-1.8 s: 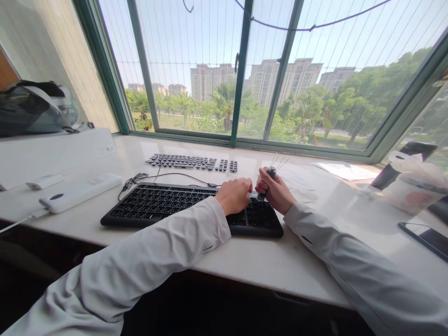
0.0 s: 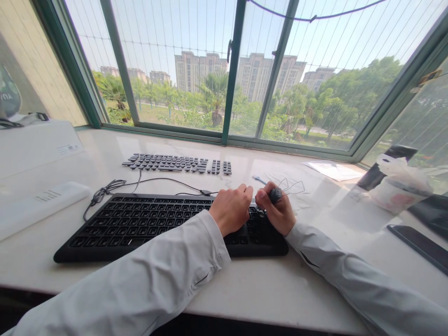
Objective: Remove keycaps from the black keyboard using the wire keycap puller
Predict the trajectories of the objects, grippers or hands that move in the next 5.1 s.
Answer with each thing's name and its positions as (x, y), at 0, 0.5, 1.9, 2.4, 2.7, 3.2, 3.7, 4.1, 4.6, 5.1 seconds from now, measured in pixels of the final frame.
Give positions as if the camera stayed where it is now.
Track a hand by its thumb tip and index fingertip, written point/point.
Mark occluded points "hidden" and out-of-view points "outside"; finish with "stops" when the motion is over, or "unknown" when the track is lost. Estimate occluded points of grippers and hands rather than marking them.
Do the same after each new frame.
black-handled wire keycap puller: (273, 197) (270, 199) (273, 196) (268, 201) (271, 201) (265, 187) (276, 185) (276, 187) (281, 186) (269, 193)
right hand: (259, 193)/(263, 203) (255, 194)/(262, 203) (260, 189)/(265, 199) (250, 197)/(261, 204) (252, 198)/(262, 205) (261, 180)/(260, 180) (285, 163)/(265, 165) (285, 164)/(263, 159) (282, 166)/(262, 176) (271, 175)/(270, 186)

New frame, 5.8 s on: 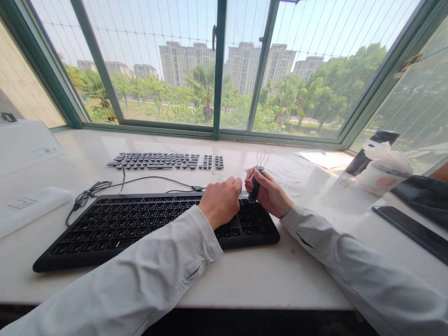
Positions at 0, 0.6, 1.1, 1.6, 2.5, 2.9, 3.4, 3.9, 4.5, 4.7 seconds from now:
black-handled wire keycap puller: (256, 184) (256, 181) hidden hidden (264, 174) (255, 180) (254, 182) (247, 181) (257, 174) (264, 175)

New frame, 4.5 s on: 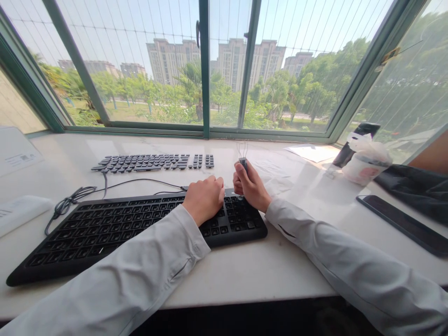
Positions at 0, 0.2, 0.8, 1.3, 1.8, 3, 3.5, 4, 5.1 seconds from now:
black-handled wire keycap puller: (243, 171) (250, 171) (256, 171) (246, 180) (245, 179) (244, 179) (246, 179) (245, 178) (251, 177)
right hand: (236, 164)/(238, 174) (250, 155)/(247, 167) (263, 147)/(255, 164) (250, 159)/(246, 178) (250, 159)/(244, 180) (248, 165)/(243, 186) (247, 167)/(246, 184) (247, 165)/(245, 183) (259, 158)/(250, 173)

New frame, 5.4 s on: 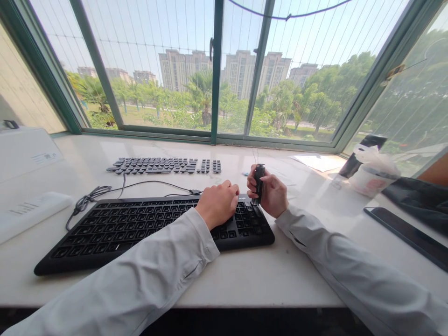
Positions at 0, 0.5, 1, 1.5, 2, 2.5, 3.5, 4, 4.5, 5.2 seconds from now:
black-handled wire keycap puller: (258, 182) (252, 183) (253, 181) (255, 181) (252, 188) (254, 185) (254, 185) (250, 183) stops
left hand: (237, 196)/(236, 196) (238, 194)/(237, 194) (250, 197)/(242, 193) (257, 189)/(247, 187) (245, 174)/(238, 178) (238, 195)/(238, 192) (238, 199)/(237, 195) stops
right hand: (261, 179)/(256, 171) (254, 190)/(242, 166) (262, 189)/(244, 163) (258, 188)/(243, 165) (252, 174)/(245, 187) (263, 167)/(253, 179) (252, 176)/(251, 184) (245, 179)/(245, 185) unknown

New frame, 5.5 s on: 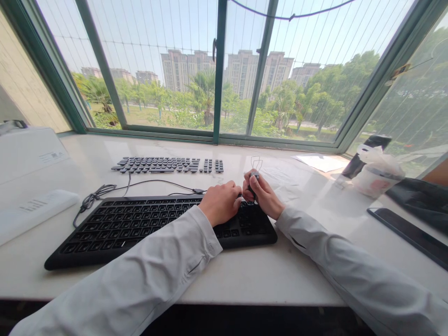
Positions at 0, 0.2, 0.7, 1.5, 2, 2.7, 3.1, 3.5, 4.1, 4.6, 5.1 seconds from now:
black-handled wire keycap puller: (253, 183) (255, 182) (248, 182) (250, 185) (251, 187) (251, 185) (250, 184) (251, 184) (253, 184) (268, 179) (260, 183)
left hand: (241, 201)/(238, 197) (241, 200)/(240, 197) (239, 200)/(238, 197) (248, 202)/(247, 199) (245, 206)/(244, 201) (241, 204)/(242, 197) (242, 203)/(243, 198) (242, 200)/(243, 197) (242, 200)/(244, 204) (239, 194)/(234, 191) (232, 190)/(231, 192)

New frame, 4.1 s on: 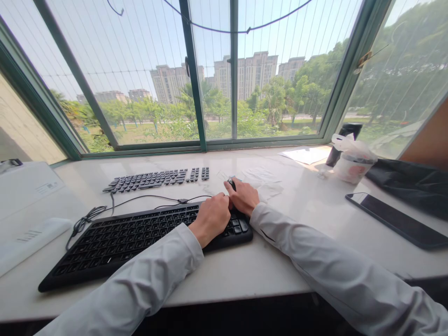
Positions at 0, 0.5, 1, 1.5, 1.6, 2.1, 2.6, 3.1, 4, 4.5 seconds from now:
left hand: (222, 204)/(226, 208) (219, 199)/(216, 196) (212, 196)/(214, 197) (213, 198)/(213, 199) (213, 198)/(213, 199) (215, 198)/(214, 199) (215, 199)/(215, 199) (215, 199)/(215, 199) (216, 199)/(215, 200) (220, 201)/(217, 200)
right hand: (226, 182)/(230, 187) (233, 171)/(237, 177) (229, 179)/(235, 185) (217, 185)/(225, 190) (216, 184)/(224, 189) (219, 186)/(225, 190) (220, 188)/(225, 191) (216, 183)/(228, 192) stops

